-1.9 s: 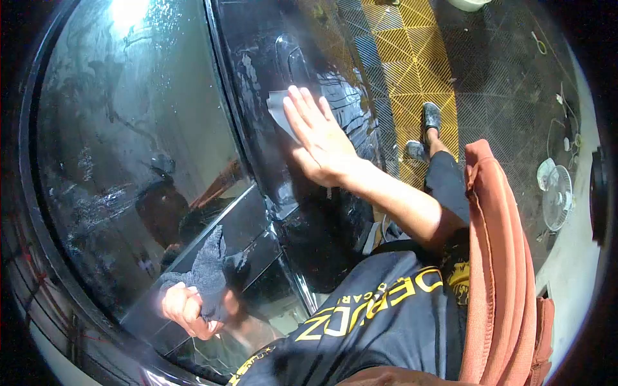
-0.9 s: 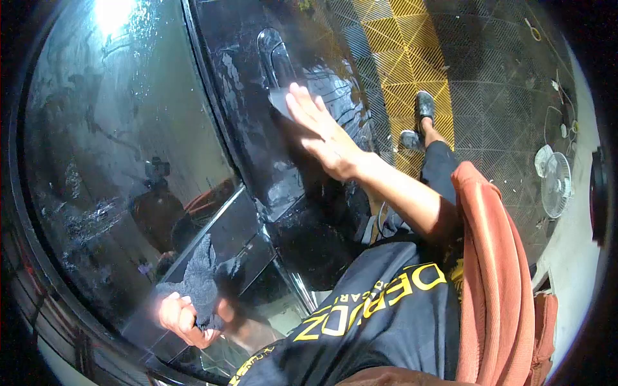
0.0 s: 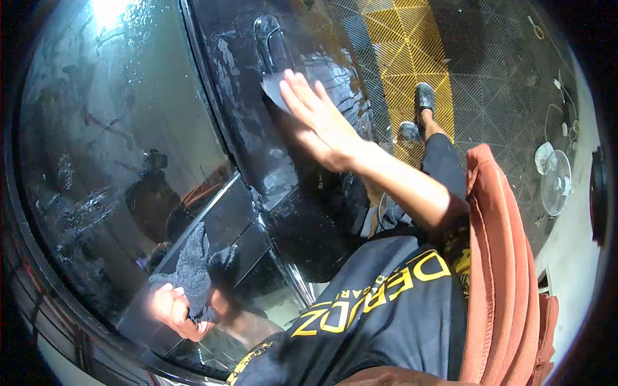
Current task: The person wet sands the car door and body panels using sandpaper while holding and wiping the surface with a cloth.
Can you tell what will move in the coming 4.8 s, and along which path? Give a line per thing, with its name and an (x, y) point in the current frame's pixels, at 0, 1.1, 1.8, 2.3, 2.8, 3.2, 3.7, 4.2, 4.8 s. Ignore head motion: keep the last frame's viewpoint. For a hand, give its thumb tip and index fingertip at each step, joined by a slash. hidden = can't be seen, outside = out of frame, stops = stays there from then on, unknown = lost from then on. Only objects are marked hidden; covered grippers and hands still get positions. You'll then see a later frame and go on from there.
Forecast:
dark gray sandpaper sheet: (276, 91) (349, 90) (366, 98) (329, 69) (318, 84) (312, 75) (298, 33) (304, 52) (301, 42)
gray microfiber cloth: (188, 275) (191, 273) (226, 144) (195, 109) (222, 153) (224, 138) (226, 130) stops
left hand: (214, 290)/(181, 293) (217, 290)/(181, 292) (274, 123)/(248, 103) (249, 81)/(233, 81) (259, 132)/(253, 138) (253, 129)/(252, 136) (250, 129)/(248, 133) stops
right hand: (299, 135)/(285, 85) (353, 98)/(342, 81) (375, 103)/(375, 79) (329, 76)/(346, 83) (306, 91)/(315, 85) (294, 81)/(307, 77) (281, 39)/(299, 38) (284, 57)/(304, 51) (282, 46)/(300, 43)

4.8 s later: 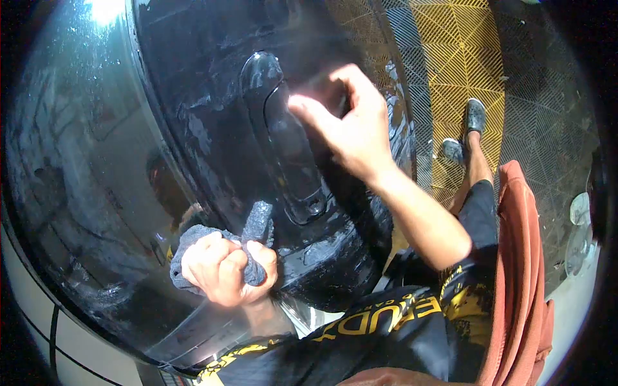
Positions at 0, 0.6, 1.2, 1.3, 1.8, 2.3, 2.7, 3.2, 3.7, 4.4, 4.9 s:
dark gray sandpaper sheet: (322, 95) (310, 125) (274, 77) (267, 95) (273, 110) (291, 37) (296, 68) (297, 40) (280, 62) (288, 31) (303, 141)
right hand: (292, 106)/(321, 92) (282, 132)/(316, 118) (248, 108)/(276, 82) (244, 112)/(271, 84) (251, 131)/(274, 105) (263, 61)/(287, 42) (264, 94)/(293, 69) (265, 61)/(291, 46) (251, 85)/(282, 71) (254, 50)/(272, 35) (271, 153)/(306, 142)

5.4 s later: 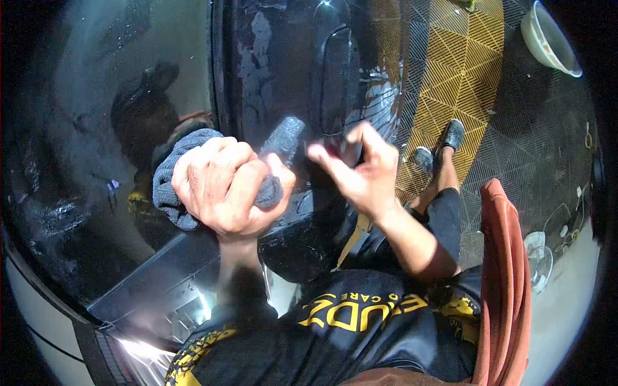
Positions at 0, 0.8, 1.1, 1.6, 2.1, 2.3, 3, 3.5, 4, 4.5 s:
dark gray sandpaper sheet: (338, 152) (388, 110) (359, 109) (347, 124) (371, 132) (364, 127) (364, 84) (371, 57) (366, 40) (371, 38)
gray microfiber cloth: (216, 174) (230, 166) (231, 165) (225, 164) (234, 165) (236, 163) (233, 162) stops
right hand: (314, 152)/(347, 154) (390, 106)/(386, 93) (335, 128)/(353, 107) (319, 138)/(350, 127) (349, 137)/(363, 134) (339, 130)/(355, 127) (338, 87)/(355, 92) (341, 54)/(361, 70) (338, 43)/(358, 52) (345, 33)/(357, 49)

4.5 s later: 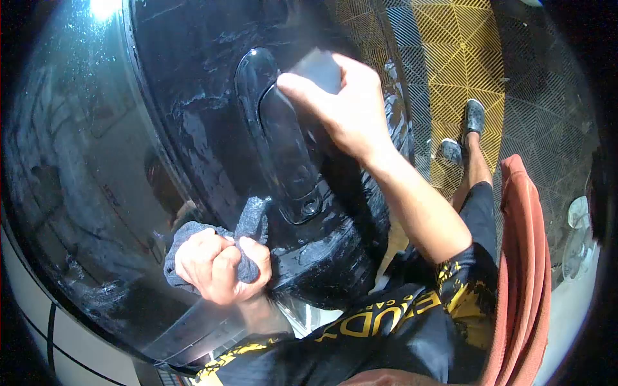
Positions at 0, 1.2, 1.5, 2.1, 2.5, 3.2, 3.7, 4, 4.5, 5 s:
dark gray sandpaper sheet: (316, 72) (378, 195) (360, 209) (320, 189) (337, 207) (334, 183) (330, 152) (320, 177) (312, 179) (318, 196)
gray microfiber cloth: (216, 245) (206, 251) (190, 235) (263, 299) stops
left hand: (241, 239)/(237, 251) (262, 233)/(244, 235) (257, 181)/(241, 185) (316, 310)/(300, 316) (309, 315)/(297, 320) (305, 320)/(294, 321) (304, 323)/(296, 322) (302, 324)/(294, 323) (309, 318)/(294, 319) (303, 319)/(295, 320)
right hand: (280, 85)/(309, 88) (373, 184)/(370, 180) (353, 203)/(356, 195) (289, 196)/(328, 187) (312, 204)/(335, 198) (305, 194)/(322, 181) (304, 173)/(325, 161) (291, 194)/(319, 176) (282, 184)/(316, 177) (290, 201)/(324, 199)

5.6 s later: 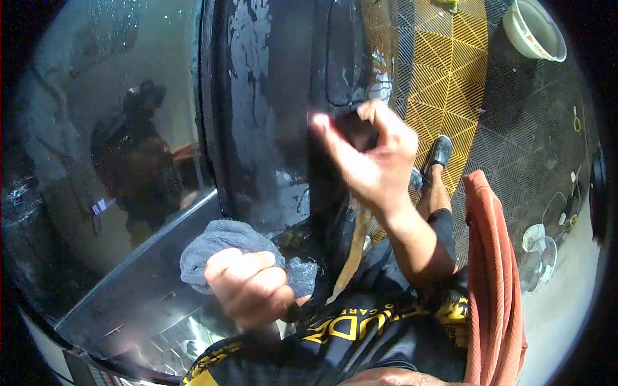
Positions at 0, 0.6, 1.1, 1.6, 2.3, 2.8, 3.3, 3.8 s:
dark gray sandpaper sheet: (352, 130) (360, 129) (365, 98) (369, 117) (347, 130) (364, 122) (362, 117) (378, 140)
left hand: (300, 287)/(281, 289) (291, 290)/(280, 293) (289, 302)/(277, 291) (286, 306)/(269, 295) (281, 297)/(277, 293) (280, 304)/(278, 300) (283, 299)/(276, 296) (288, 297)/(269, 299)
right hand: (315, 115)/(358, 134) (327, 126)/(357, 131) (331, 112)/(345, 102) (336, 119)/(349, 118) (315, 149)/(351, 129) (325, 134)/(367, 126) (322, 121)/(359, 123) (344, 138)/(363, 139)

